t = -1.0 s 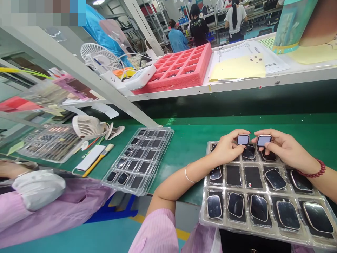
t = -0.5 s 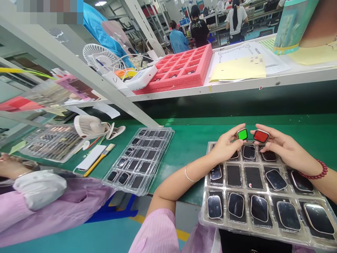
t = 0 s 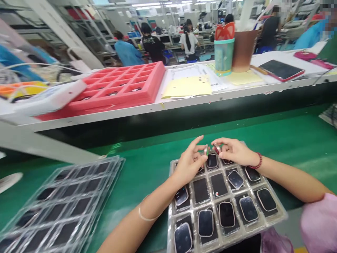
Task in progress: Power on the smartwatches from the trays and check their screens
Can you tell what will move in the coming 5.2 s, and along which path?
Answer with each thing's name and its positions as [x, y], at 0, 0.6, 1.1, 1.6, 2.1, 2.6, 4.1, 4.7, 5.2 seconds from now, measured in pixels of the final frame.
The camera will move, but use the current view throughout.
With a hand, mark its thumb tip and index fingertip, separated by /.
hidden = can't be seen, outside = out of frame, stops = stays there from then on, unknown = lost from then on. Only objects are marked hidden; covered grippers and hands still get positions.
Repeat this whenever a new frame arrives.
square smartwatch: [206, 150] [206, 152] [204, 152] [200, 157] [195, 203] [196, 196] stops
square smartwatch: [217, 149] [218, 151] [217, 151] [219, 153] [218, 191] hidden [218, 188] stops
square smartwatch: [235, 180] [235, 180] [235, 180] [235, 180] [239, 182] [244, 184] [207, 153] stops
square smartwatch: [252, 173] [252, 173] [252, 173] [252, 173] [253, 175] [255, 177] [223, 150] stops
left hand: [208, 155]/[203, 137] [210, 158]/[207, 141] [209, 157]/[207, 142] [208, 158]/[208, 143] [200, 190]/[201, 184] [244, 189]/[243, 182] [209, 153]/[212, 147] [210, 154]/[212, 149] [210, 155]/[213, 150]
right hand: [217, 156]/[212, 146] [218, 158]/[212, 148] [217, 157]/[211, 147] [217, 159]/[211, 149] [218, 186]/[216, 181] [255, 178]/[261, 176] [220, 152]/[215, 149] [219, 151]/[216, 150] [219, 152]/[216, 151]

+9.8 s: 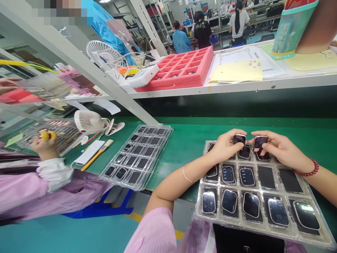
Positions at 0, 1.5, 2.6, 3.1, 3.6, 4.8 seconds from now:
square smartwatch: [240, 139] [240, 139] [247, 144] [247, 144] [246, 144] [268, 176]
square smartwatch: [261, 142] [259, 142] hidden hidden hidden [297, 185]
left hand: [244, 146]/[247, 135] [242, 147]/[246, 134] [251, 155]/[250, 132] unknown

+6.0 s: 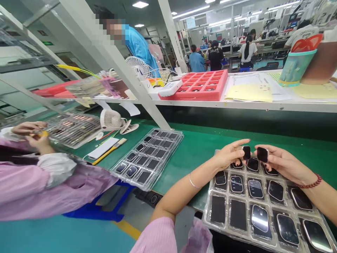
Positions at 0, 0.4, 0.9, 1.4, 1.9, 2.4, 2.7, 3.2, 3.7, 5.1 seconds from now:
left hand: [247, 153]/[249, 141] [247, 153]/[250, 144] [248, 150]/[252, 148] stops
right hand: [264, 156]/[255, 148] [261, 156]/[253, 146] [265, 153]/[258, 151] [262, 155]/[256, 153] [261, 156]/[255, 154] stops

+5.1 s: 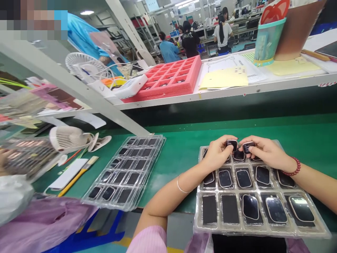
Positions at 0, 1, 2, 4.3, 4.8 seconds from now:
left hand: [233, 147]/[237, 141] [231, 147]/[235, 138] [233, 150]/[235, 137] [241, 155]/[238, 139] [236, 148]/[235, 136]
right hand: [246, 149]/[239, 147] [245, 150]/[239, 142] [247, 151]/[239, 142] [247, 152]/[241, 145] [245, 147]/[239, 140]

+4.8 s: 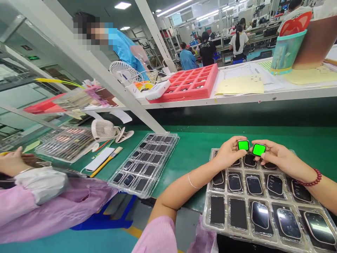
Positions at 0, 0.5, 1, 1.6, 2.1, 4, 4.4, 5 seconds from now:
square smartwatch: [243, 145] [244, 143] [248, 147] [248, 148] [245, 146] [216, 211] stops
square smartwatch: [259, 150] [258, 147] [258, 149] [257, 151] [258, 148] [236, 211] stops
square smartwatch: [260, 215] [260, 215] [260, 215] [260, 215] [260, 215] hidden [241, 145] [244, 145]
square smartwatch: [288, 223] [288, 223] [288, 223] [288, 223] [288, 223] hidden [263, 144] [262, 148]
left hand: [247, 152]/[247, 141] [245, 145]/[245, 134] [250, 151]/[248, 139] [250, 151]/[248, 142] [247, 147]/[247, 141] [270, 198]/[267, 189] [249, 146]/[250, 139] [247, 144]/[248, 139]
right hand: [257, 152]/[250, 144] [260, 149]/[253, 138] [259, 153]/[252, 145] [257, 153]/[251, 144] [259, 150]/[252, 142] unknown

